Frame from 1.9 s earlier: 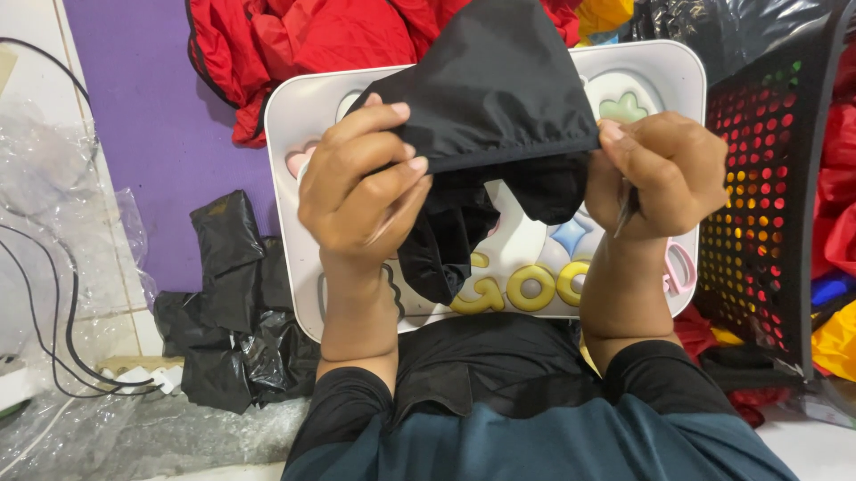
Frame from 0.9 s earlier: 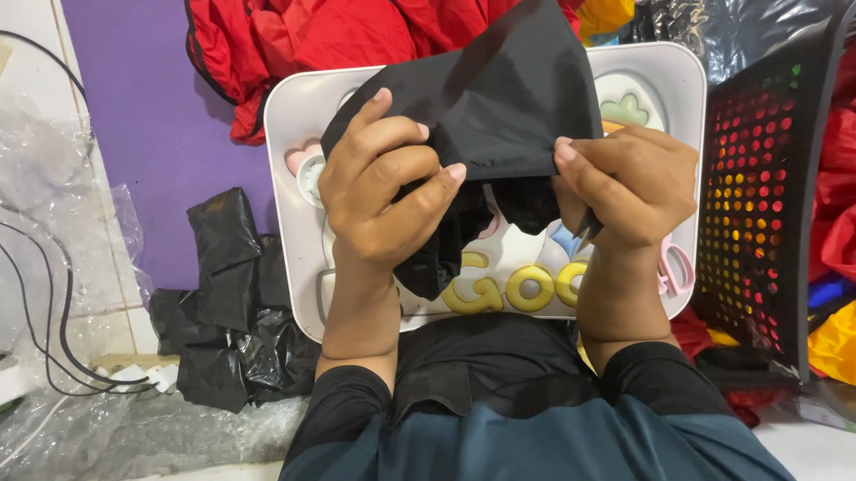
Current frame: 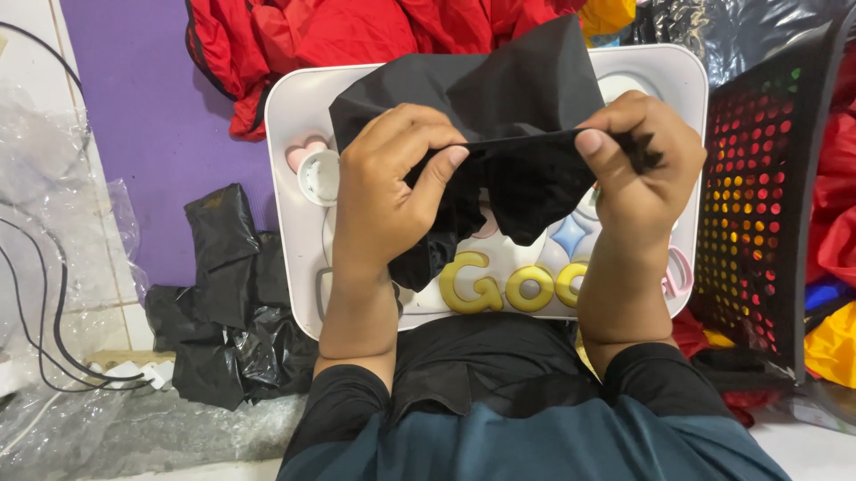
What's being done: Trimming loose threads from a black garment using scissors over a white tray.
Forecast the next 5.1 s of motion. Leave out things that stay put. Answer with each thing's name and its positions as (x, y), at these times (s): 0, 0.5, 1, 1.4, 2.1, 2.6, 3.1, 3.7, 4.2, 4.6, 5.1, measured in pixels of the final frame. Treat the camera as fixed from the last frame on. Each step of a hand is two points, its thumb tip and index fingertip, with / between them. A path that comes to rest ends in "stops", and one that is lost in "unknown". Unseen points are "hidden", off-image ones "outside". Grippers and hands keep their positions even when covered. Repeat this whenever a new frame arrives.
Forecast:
black thread snips: (642, 151) (668, 124) (667, 122) (617, 143) (554, 203) (562, 195) (589, 203) (598, 136) (520, 166) (516, 167) (534, 171)
left hand: (464, 153)/(460, 152) (422, 143)/(423, 162) (438, 146)/(428, 159) (433, 161)/(453, 147) (468, 192)/(476, 170) (462, 161)/(453, 169) (445, 151)/(439, 170) (467, 152)/(459, 169) stops
right hand: (585, 138)/(591, 136) (617, 119)/(617, 116) (618, 117)/(621, 113) (569, 116)/(578, 105) (514, 152)/(526, 150) (528, 138)/(547, 155) (558, 122)/(562, 146) (572, 147)/(584, 99) (513, 182)/(520, 148) (516, 177)/(515, 152) (527, 182)/(539, 149)

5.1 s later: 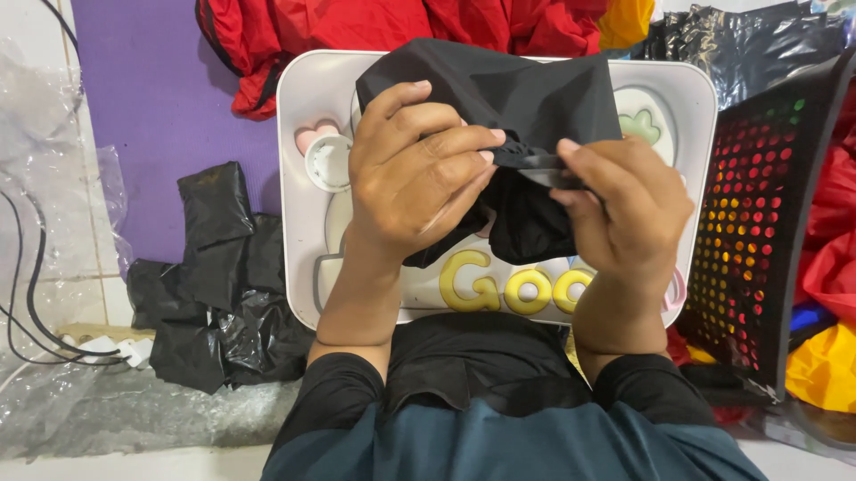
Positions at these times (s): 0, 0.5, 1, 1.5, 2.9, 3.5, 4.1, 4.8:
black thread snips: (558, 171) (540, 170) (535, 164) (546, 159) (606, 191) (579, 178) (589, 149) (557, 158)
left hand: (491, 145)/(486, 162) (495, 145)/(486, 167) (489, 140)/(481, 161) (492, 135)/(486, 163) (503, 153)/(487, 169) (531, 185)/(524, 154) (523, 162)/(528, 139) (525, 168)/(520, 146)
right hand: (548, 182)/(565, 150) (532, 182)/(542, 152) (536, 172)/(540, 149) (543, 168)/(553, 146) (562, 188)/(597, 147) (546, 167)/(549, 151) (587, 172)/(595, 128) (552, 177)/(569, 142)

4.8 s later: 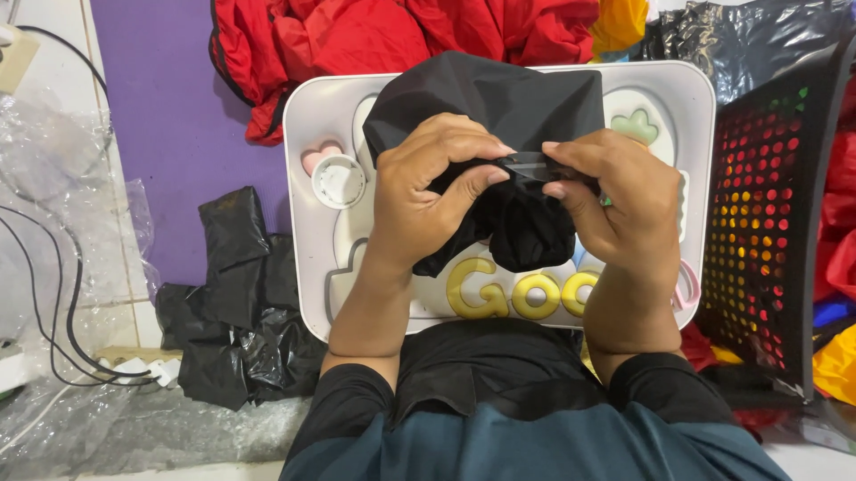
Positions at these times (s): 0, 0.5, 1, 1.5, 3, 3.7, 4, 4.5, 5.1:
black thread snips: (543, 167) (544, 169) (548, 165) (543, 169) (582, 143) (533, 159) (532, 155) (535, 158) (525, 158)
left hand: (509, 178)/(503, 157) (509, 176)/(506, 161) (501, 170)/(503, 163) (504, 176)/(506, 163) (507, 162)/(497, 141) (502, 166)/(484, 138) (495, 162)/(478, 138) (495, 161)/(476, 144) (501, 150)/(487, 147)
right hand: (540, 185)/(553, 151) (544, 183)/(553, 154) (540, 182)/(559, 149) (536, 183)/(553, 157) (581, 159)/(572, 105) (520, 164)/(530, 124) (521, 162)/(528, 125) (532, 168)/(541, 130) (526, 165)/(527, 133)

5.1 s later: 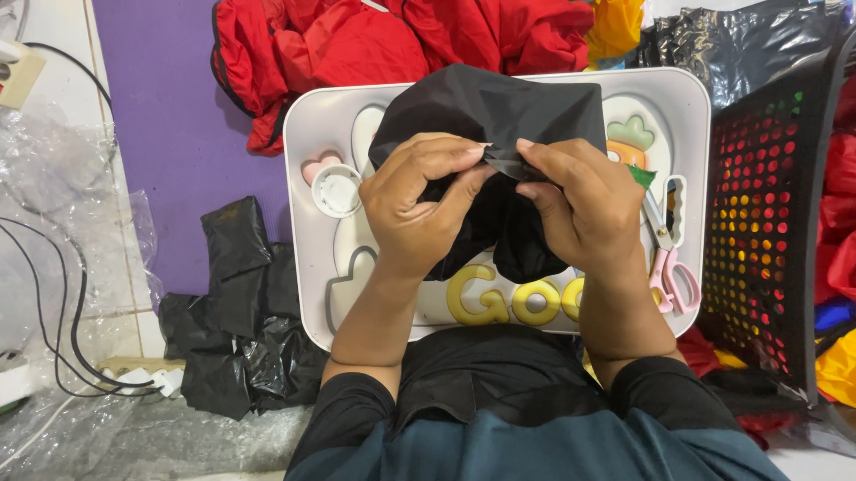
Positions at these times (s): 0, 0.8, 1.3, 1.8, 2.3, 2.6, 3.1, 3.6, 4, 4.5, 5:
black garment: (490, 160) (491, 160) (492, 159) (492, 159) (491, 158) (491, 158) (497, 154) (505, 152) (496, 160) (485, 158) (492, 156)
black thread snips: (519, 164) (520, 167) (518, 168) (521, 169) (520, 173) (520, 173) (559, 182) (582, 216) (561, 202) (554, 175) (523, 177)
left hand: (495, 157)/(480, 154) (493, 163)/(474, 159) (487, 172)/(471, 166) (493, 176)/(475, 167) (494, 165)/(480, 164) (490, 162)/(484, 168) (503, 175)/(482, 164) (528, 207)/(535, 172) (507, 210)/(490, 200) (482, 180)/(461, 181) (492, 183)/(472, 192)
right hand: (519, 172)/(520, 140) (521, 173)/(522, 146) (517, 178)/(522, 146) (522, 178)/(524, 147) (522, 182)/(521, 151) (522, 182)/(522, 152) (530, 197)/(550, 158) (542, 181)/(549, 176) (525, 194)/(528, 180) (533, 191)/(554, 155) (516, 194)/(536, 167)

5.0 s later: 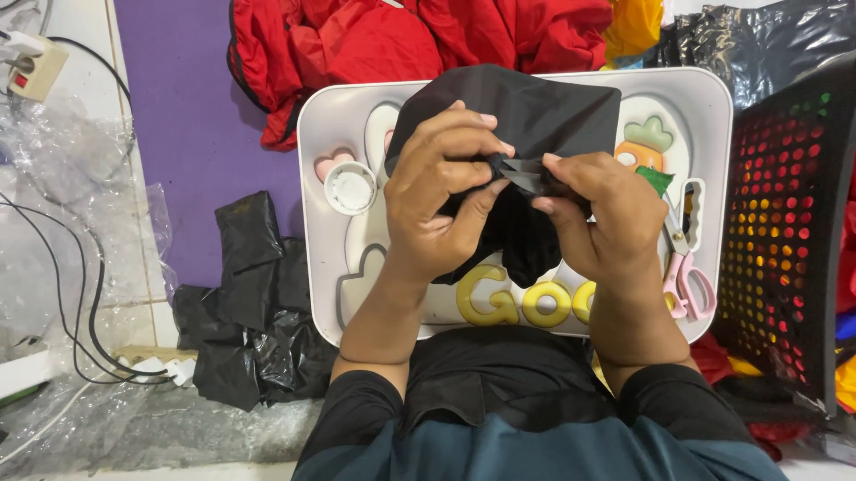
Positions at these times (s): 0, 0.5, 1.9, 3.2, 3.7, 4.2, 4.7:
black garment: (511, 155) (510, 154) (527, 147) (520, 156) stops
black thread snips: (540, 176) (552, 177) (597, 222) (592, 233) (597, 240) (586, 242) (581, 243)
left hand: (509, 182)/(490, 191) (504, 172)/(498, 181) (535, 213)/(533, 200) (532, 202)/(537, 188) (533, 185)/(540, 188) (522, 189)/(527, 186) (520, 197)/(525, 198)
right hand: (532, 193)/(554, 166) (545, 187)/(565, 169) (541, 206)/(557, 186) (546, 200)/(564, 191) (555, 203)/(554, 189) (526, 239)/(555, 196) (546, 196)/(558, 186)

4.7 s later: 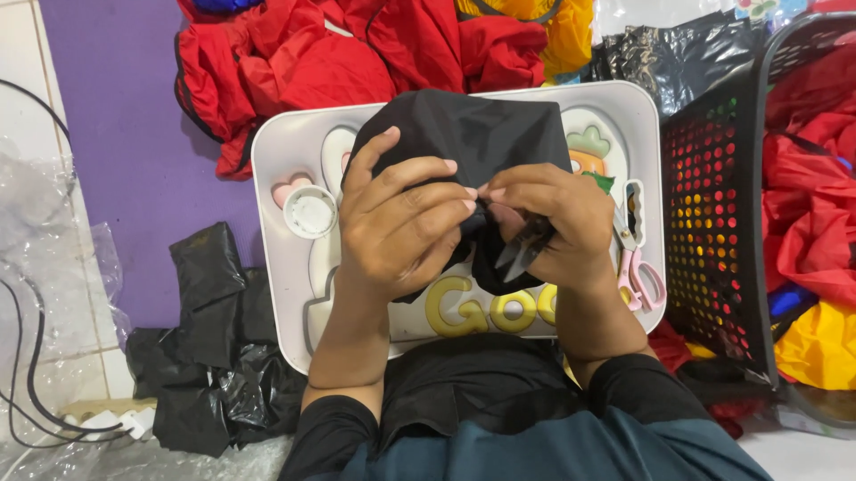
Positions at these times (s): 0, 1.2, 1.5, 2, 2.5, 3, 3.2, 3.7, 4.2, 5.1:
black garment: (465, 176) (462, 168) (462, 165) (467, 161) (463, 163) (455, 163) stops
black thread snips: (526, 249) (534, 237) (531, 237) (523, 233) (593, 173) (496, 178) (491, 180) stops
left hand: (465, 210)/(469, 211) (438, 171)/(427, 205) (449, 198)/(449, 147) (458, 192)/(434, 165) (450, 188)/(431, 154) (450, 181)/(433, 159) (446, 179)/(429, 159) (442, 182)/(427, 166) stops
right hand: (490, 208)/(498, 197) (497, 183)/(510, 185) (487, 188)/(502, 184) (483, 189)/(487, 196) (600, 183)/(609, 136) (494, 187)/(498, 150) (486, 188)/(492, 157) (486, 184)/(489, 154) (490, 182)/(488, 155) (484, 192)/(483, 156)

